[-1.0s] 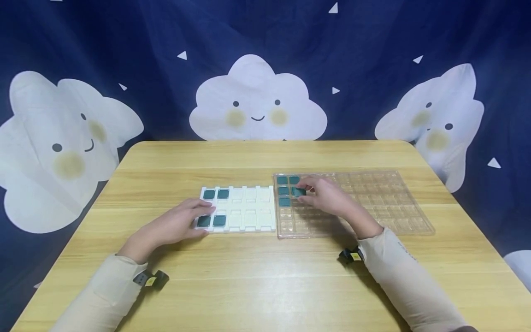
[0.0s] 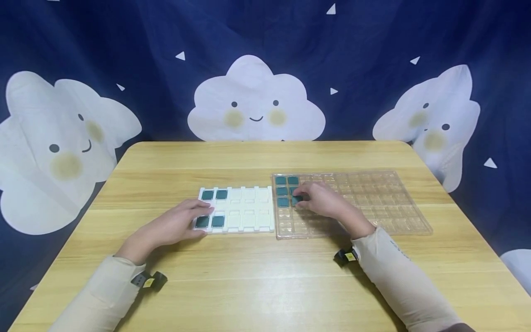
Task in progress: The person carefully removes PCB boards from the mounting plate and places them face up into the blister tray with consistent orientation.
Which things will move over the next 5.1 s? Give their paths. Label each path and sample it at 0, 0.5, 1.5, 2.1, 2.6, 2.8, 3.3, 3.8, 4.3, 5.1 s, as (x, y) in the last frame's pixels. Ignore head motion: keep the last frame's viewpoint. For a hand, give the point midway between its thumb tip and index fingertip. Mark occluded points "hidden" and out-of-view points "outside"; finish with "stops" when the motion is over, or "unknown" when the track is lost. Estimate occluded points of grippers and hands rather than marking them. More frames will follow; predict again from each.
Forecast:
right hand: (293, 201) (293, 202) (293, 202) (296, 194) (293, 191) (288, 194) (272, 197) (257, 197) (246, 197) (231, 195)

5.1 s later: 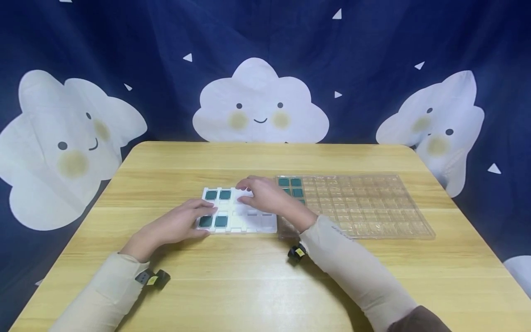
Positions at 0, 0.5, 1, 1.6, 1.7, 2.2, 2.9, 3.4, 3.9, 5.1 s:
small green square PCB: (225, 195) (225, 195) (225, 195) (225, 195) (225, 194) (225, 194) (227, 193) (230, 192) (233, 193) (250, 193)
right hand: (235, 195) (230, 191) (224, 192) (220, 197) (220, 197) (220, 197) (222, 194) (224, 194) (227, 194) (245, 195)

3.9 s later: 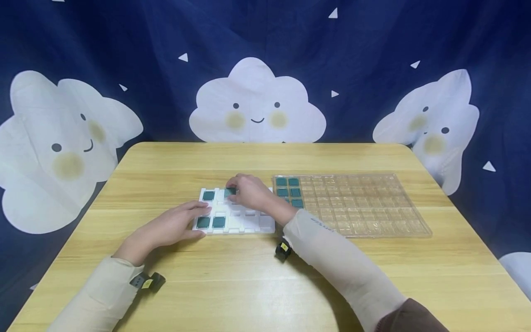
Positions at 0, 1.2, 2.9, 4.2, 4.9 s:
small green square PCB: (231, 193) (248, 193) (278, 196) (286, 212) (285, 213)
right hand: (225, 194) (243, 195) (272, 197) (281, 214) (281, 216)

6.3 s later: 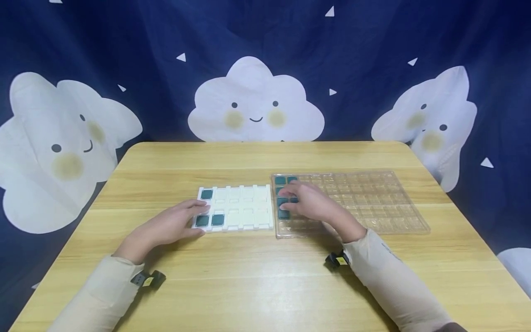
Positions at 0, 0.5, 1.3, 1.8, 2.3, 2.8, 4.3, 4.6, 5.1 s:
small green square PCB: (217, 219) (217, 219) (217, 219) (217, 219) (219, 218) (218, 218) (222, 215) (226, 215) (234, 211)
right hand: (278, 203) (260, 204) (224, 209) (214, 215) (212, 219) (214, 221) (217, 217) (221, 216) (230, 213)

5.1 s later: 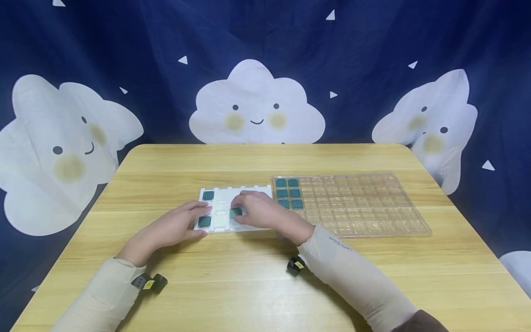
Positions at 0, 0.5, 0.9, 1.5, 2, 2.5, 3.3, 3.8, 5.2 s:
small green square PCB: (236, 213) (245, 211) (252, 210) (262, 208) (271, 206) (283, 204) (296, 206) (299, 211) (299, 214)
right hand: (231, 215) (240, 212) (248, 211) (259, 209) (267, 209) (274, 205) (291, 209) (295, 214) (295, 217)

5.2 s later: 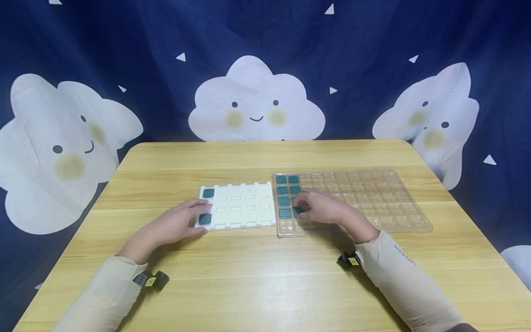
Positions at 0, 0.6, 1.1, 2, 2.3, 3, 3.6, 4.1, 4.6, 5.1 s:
right hand: (295, 214) (295, 213) (290, 211) (255, 203) (244, 201) (227, 196) (212, 192) (206, 191) (203, 194) (203, 195)

